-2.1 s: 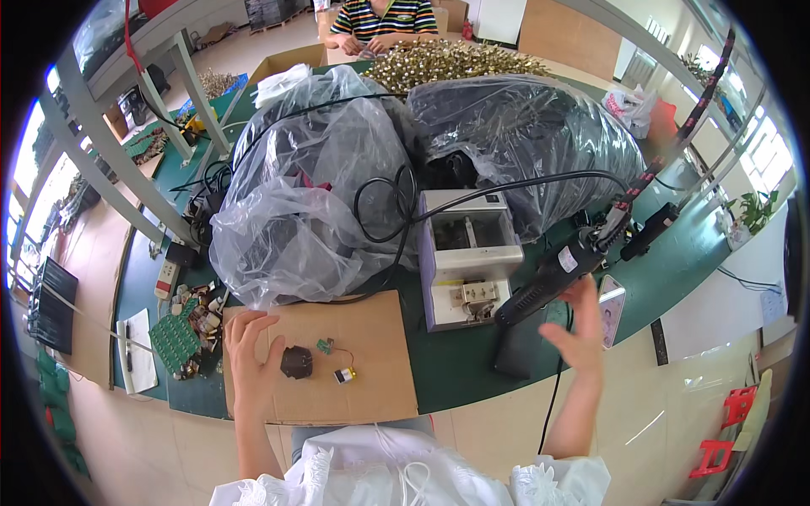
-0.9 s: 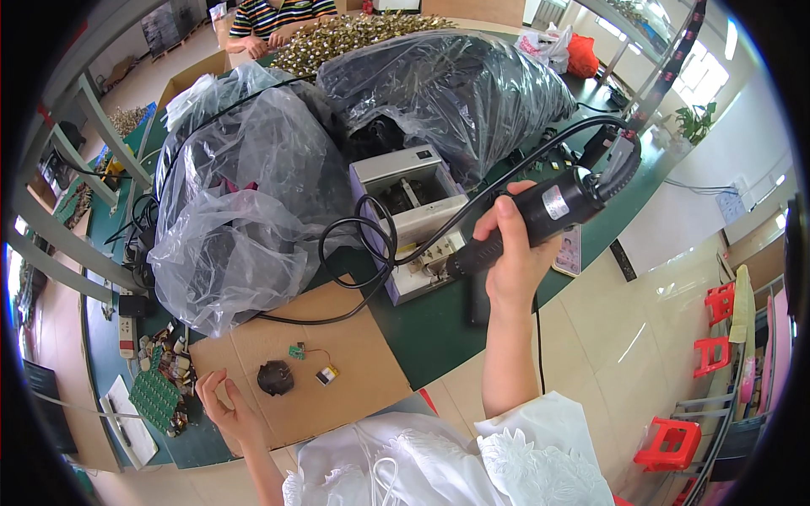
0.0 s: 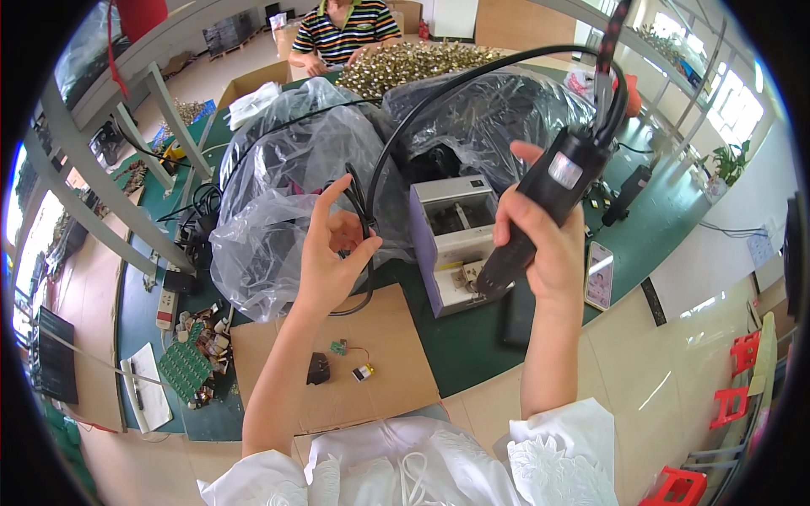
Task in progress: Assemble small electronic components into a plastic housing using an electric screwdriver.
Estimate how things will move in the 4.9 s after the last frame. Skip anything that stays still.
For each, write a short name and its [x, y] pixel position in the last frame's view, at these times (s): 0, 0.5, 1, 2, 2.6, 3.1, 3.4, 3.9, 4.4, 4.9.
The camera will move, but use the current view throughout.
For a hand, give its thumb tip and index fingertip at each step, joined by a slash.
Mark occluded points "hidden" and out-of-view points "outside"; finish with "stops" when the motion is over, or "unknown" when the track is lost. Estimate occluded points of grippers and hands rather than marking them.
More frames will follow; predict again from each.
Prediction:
black electric screwdriver: [542, 209] [481, 259] [532, 260] [527, 221] stops
black power cable: [367, 224] [345, 221] [343, 198] [375, 210] [368, 228] [364, 219] [365, 218] [370, 217] [371, 213] [372, 209]
left hand: [374, 243]/[349, 180] [350, 236]/[336, 215] [340, 209]/[326, 195] [372, 223]/[364, 205] [361, 236]/[349, 233] [337, 205]/[344, 220] [340, 204]/[345, 223] [348, 203]/[350, 220] [342, 197]/[348, 215] [353, 198]/[357, 215]
right hand: [511, 196]/[514, 150] [473, 264]/[483, 214] [519, 264]/[540, 233] [464, 274]/[487, 249] [371, 238]/[373, 230] [377, 217]/[372, 218] [370, 217]/[372, 212] [380, 208]/[370, 221] [381, 227]/[368, 217] [373, 227]/[372, 222]

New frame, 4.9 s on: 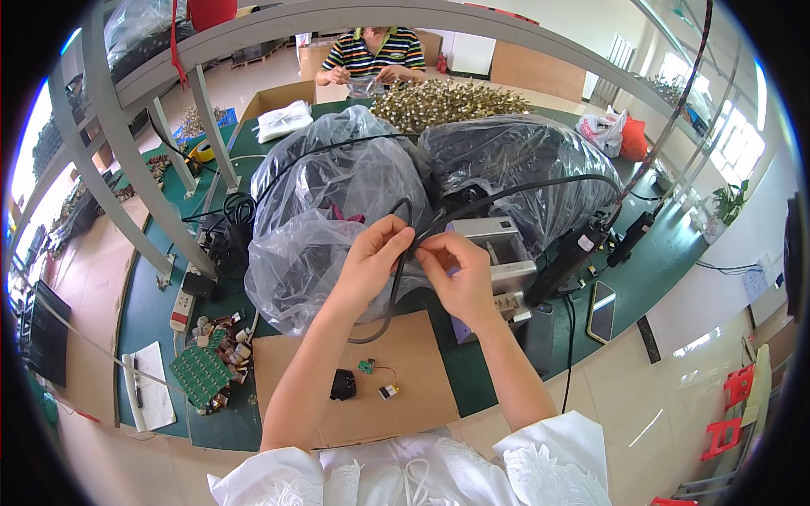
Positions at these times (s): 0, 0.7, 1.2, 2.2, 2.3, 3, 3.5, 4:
black electric screwdriver: [567, 261] [567, 261] [567, 261] [618, 251] [621, 268] [615, 318] [581, 301] [570, 282]
black power cable: [414, 240] [411, 236] [427, 225] [485, 204] [497, 188] [549, 234] [547, 244] [535, 262]
thin black twist tie: hidden [417, 249] [439, 228] hidden hidden hidden hidden [499, 323]
left hand: [408, 229]/[409, 245] [398, 225]/[405, 241] [401, 228]/[410, 236] [381, 206]/[379, 209] [391, 216]/[383, 217] [502, 208]/[492, 212] [521, 227]/[518, 217] [520, 247]/[522, 235]
right hand: [421, 256]/[421, 252] [421, 257]/[423, 257] [443, 230]/[447, 235] [609, 209]/[603, 211] [608, 225]/[600, 226] [562, 280]/[560, 282] [507, 320]/[507, 323] [515, 329]/[513, 327]

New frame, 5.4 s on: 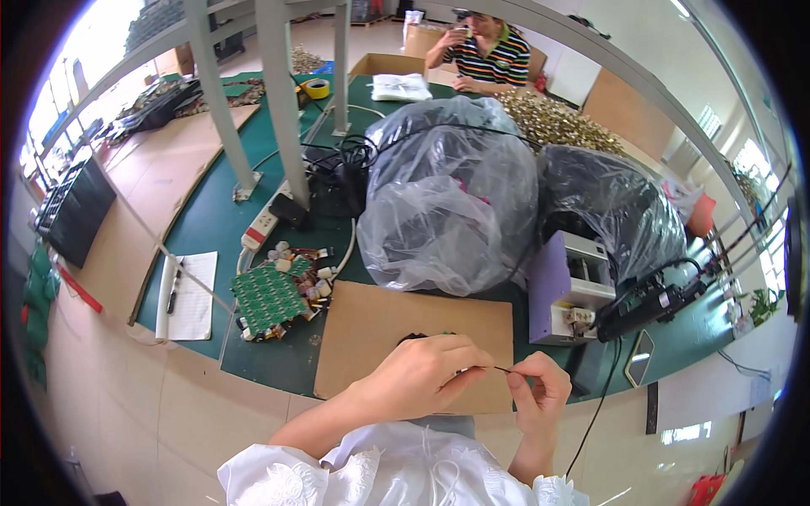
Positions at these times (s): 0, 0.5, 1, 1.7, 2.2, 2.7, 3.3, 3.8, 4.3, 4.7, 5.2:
thin black twist tie: [501, 369] [384, 284] [321, 223] [326, 223] [329, 184] [321, 125] [294, 152] [325, 172] [330, 196] [318, 179] [303, 197]
left hand: [476, 378]/[485, 363] [376, 287]/[380, 286] [310, 215]/[314, 215] [316, 214]/[317, 217] [296, 200]/[296, 200] [275, 133]/[279, 126] [278, 155]/[278, 154] [308, 189]/[306, 188] [317, 202]/[322, 199] [305, 184]/[312, 186] [289, 208]/[290, 211]
right hand: [511, 373]/[513, 375] [389, 301]/[391, 300] [336, 225]/[340, 226] [339, 226]/[341, 231] [362, 174]/[366, 177] [337, 128]/[342, 131] [305, 143]/[305, 144] [340, 156]/[346, 154] [344, 191]/[346, 190] [338, 170]/[344, 168] [317, 182]/[318, 182]

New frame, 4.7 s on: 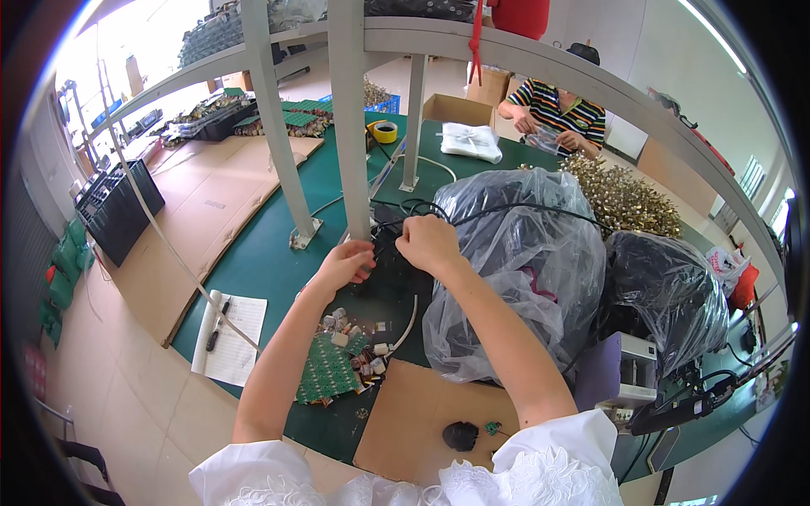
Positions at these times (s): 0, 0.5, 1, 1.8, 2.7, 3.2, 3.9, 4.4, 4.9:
black electric screwdriver: [675, 410] [675, 410] [675, 410] [683, 412] [685, 484] [672, 460] [693, 438] [684, 422] [684, 406]
black power cable: [702, 376] [702, 376] [702, 376] [702, 376] [731, 355] [699, 359] [657, 376] [657, 376] [655, 353]
thin black twist tie: [383, 247] [365, 263] hidden hidden hidden hidden hidden hidden hidden
left hand: [369, 251]/[376, 252] [349, 273]/[350, 275] [375, 271]/[377, 272] [471, 408]/[479, 400] [732, 330]/[730, 340] [700, 360]/[676, 386] [521, 489]/[526, 488] stops
right hand: [406, 241]/[412, 239] [382, 250]/[383, 249] [470, 310]/[464, 293] [669, 408]/[683, 387] [660, 500]/[668, 471] [639, 469]/[662, 444] [682, 430]/[687, 416] [674, 413]/[683, 403] [662, 393]/[672, 384]

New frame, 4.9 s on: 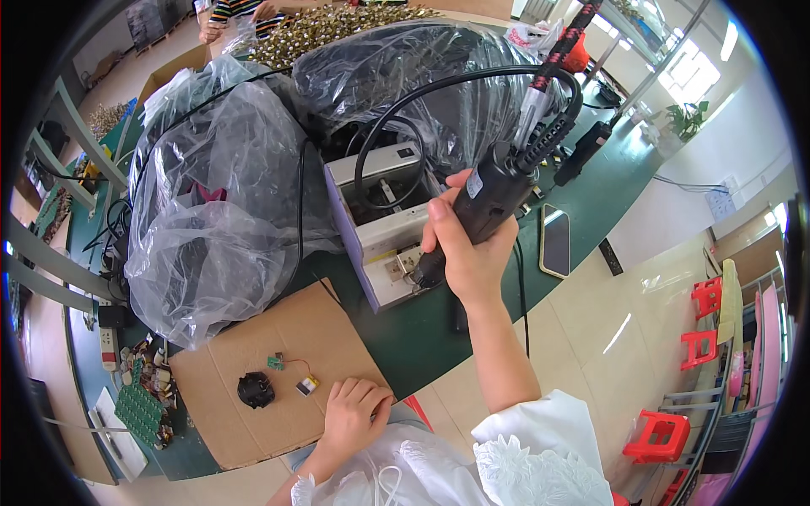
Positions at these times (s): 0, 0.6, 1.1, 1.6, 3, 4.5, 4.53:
black electric screwdriver: [478, 211] [544, 249] [585, 281] [570, 269] [533, 269] [384, 347] [383, 346]
black power cable: [373, 158] [414, 174] [421, 148] [408, 121] [311, 184] [323, 135] [323, 135]
left hand: [385, 400]/[389, 398] [355, 349]/[359, 338] [396, 177]/[402, 149] [353, 148]/[370, 134] [303, 196]/[301, 166] [196, 267]/[181, 225] [197, 270]/[185, 227]
right hand: [437, 206]/[455, 180] [502, 249]/[516, 209] [531, 294]/[548, 256] [532, 282]/[542, 249] [534, 277]/[529, 233] [443, 320]/[425, 269] [438, 318]/[421, 269]

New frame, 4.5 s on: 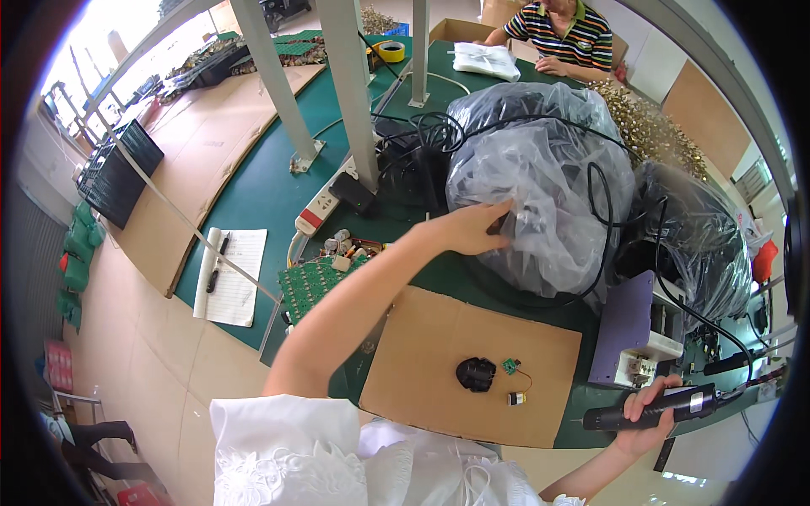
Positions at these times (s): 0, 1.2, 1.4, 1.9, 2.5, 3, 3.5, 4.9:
black electric screwdriver: [654, 410] [658, 410] [666, 421] [695, 437] [715, 407] [715, 402] [706, 410] [704, 386]
black power cable: [614, 224] [614, 224] [614, 224] [642, 250] [663, 251] [684, 251] stops
left hand: [507, 247]/[510, 201] [504, 208]/[503, 154] [471, 250]/[487, 217] [654, 325]/[667, 300] [671, 310]/[685, 286] [660, 313]/[671, 298] [601, 390]/[621, 373] [532, 411]/[546, 397]
right hand: [670, 411]/[669, 380] [661, 408]/[665, 381] [664, 419]/[669, 393] [700, 440]/[706, 418] [715, 411]/[718, 389] [718, 401]/[723, 377] [708, 410]/[715, 385] [691, 376]/[705, 354]

